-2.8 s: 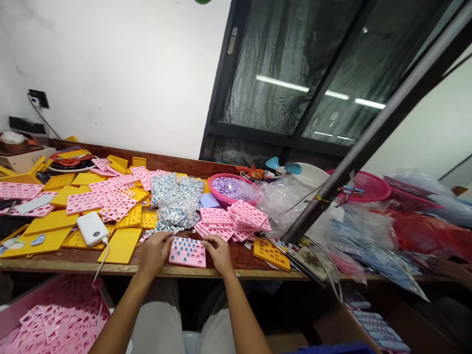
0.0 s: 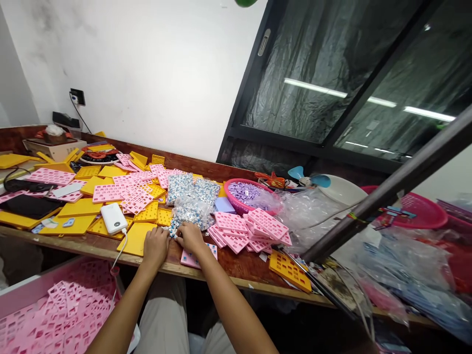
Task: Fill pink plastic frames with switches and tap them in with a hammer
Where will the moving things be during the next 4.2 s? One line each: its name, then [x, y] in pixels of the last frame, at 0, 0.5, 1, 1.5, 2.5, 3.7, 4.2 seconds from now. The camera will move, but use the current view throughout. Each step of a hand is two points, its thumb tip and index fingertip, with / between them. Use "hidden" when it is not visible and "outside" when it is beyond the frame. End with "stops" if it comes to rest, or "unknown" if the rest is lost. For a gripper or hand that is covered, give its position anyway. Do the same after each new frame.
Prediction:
pink plastic frame with blue switches: [198, 256] [198, 256] [211, 259] [211, 258] [198, 255] [205, 256] [204, 255]
left hand: [169, 236]/[169, 236] [169, 237]/[175, 232] [208, 255]/[213, 256] [208, 253]/[210, 256] [169, 236]/[172, 235] [203, 254]/[204, 255] [208, 258]/[211, 260]
right hand: [177, 238]/[178, 236] [194, 238]/[193, 234] [217, 255]/[216, 252] [217, 259]/[215, 258] [196, 239]/[194, 235] [212, 262]/[210, 259] [214, 261]/[209, 257]

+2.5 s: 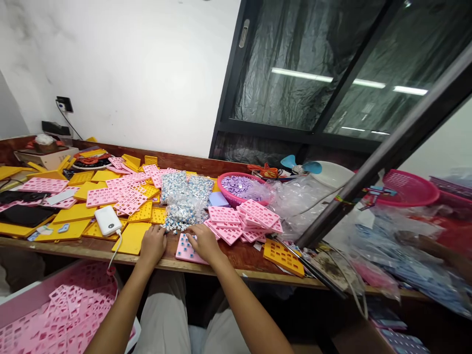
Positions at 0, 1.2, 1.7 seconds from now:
left hand: [163, 233]/[166, 232] [196, 247]/[197, 248] [201, 251]/[204, 252]
right hand: [188, 234]/[187, 230] [205, 254]/[203, 251] [207, 253]/[202, 250]

